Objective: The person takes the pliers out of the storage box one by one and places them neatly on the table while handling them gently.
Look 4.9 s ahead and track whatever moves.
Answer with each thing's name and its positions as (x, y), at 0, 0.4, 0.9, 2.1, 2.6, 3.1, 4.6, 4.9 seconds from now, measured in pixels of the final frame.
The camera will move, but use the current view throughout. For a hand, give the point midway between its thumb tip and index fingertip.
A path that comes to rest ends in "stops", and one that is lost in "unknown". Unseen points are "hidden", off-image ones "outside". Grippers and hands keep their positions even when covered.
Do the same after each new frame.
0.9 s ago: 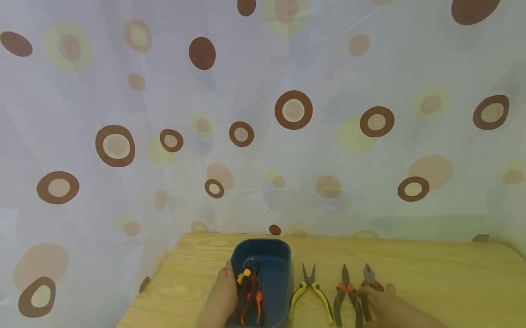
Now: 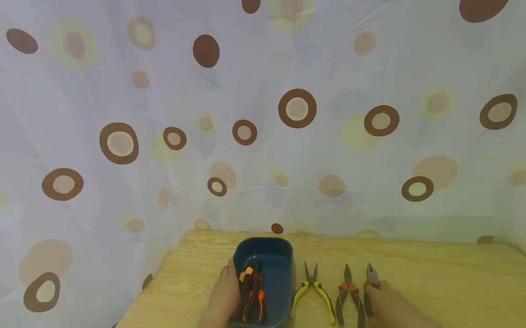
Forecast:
orange needle-nose pliers: (257, 292) (257, 292) (257, 292) (256, 293) (259, 294) (259, 293) (266, 285) (267, 280)

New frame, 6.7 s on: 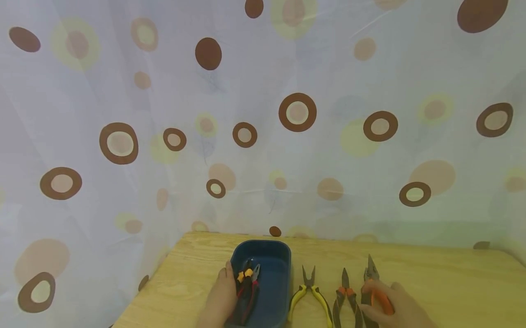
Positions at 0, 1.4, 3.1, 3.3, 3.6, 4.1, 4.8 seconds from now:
orange needle-nose pliers: (375, 285) (405, 297) stops
right hand: (364, 293) (394, 305) (385, 297) (372, 292) (329, 282) (277, 288) (252, 309)

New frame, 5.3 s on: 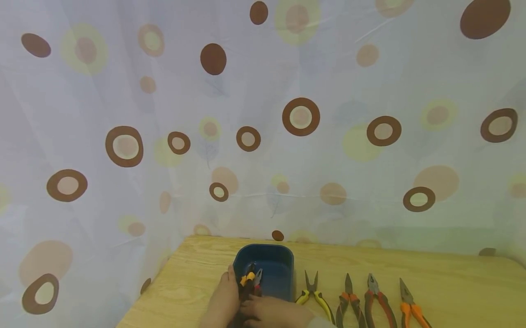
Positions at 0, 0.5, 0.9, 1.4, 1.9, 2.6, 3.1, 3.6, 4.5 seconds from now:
right hand: (246, 313) (244, 315) (258, 315) (248, 315) (248, 310) (269, 293) (269, 300) (267, 302) (266, 296)

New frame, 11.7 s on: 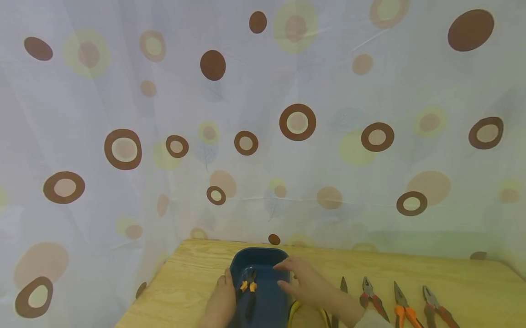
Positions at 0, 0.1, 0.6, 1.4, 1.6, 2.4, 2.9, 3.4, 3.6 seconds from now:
black and yellow cutting pliers: (248, 287) (248, 287) (248, 287) (248, 286) (249, 286) (249, 286) (252, 287) (257, 284) (255, 275)
right hand: (281, 272) (273, 277) (253, 295) (242, 310) (240, 313) (249, 302) (254, 300) (253, 294) (252, 288)

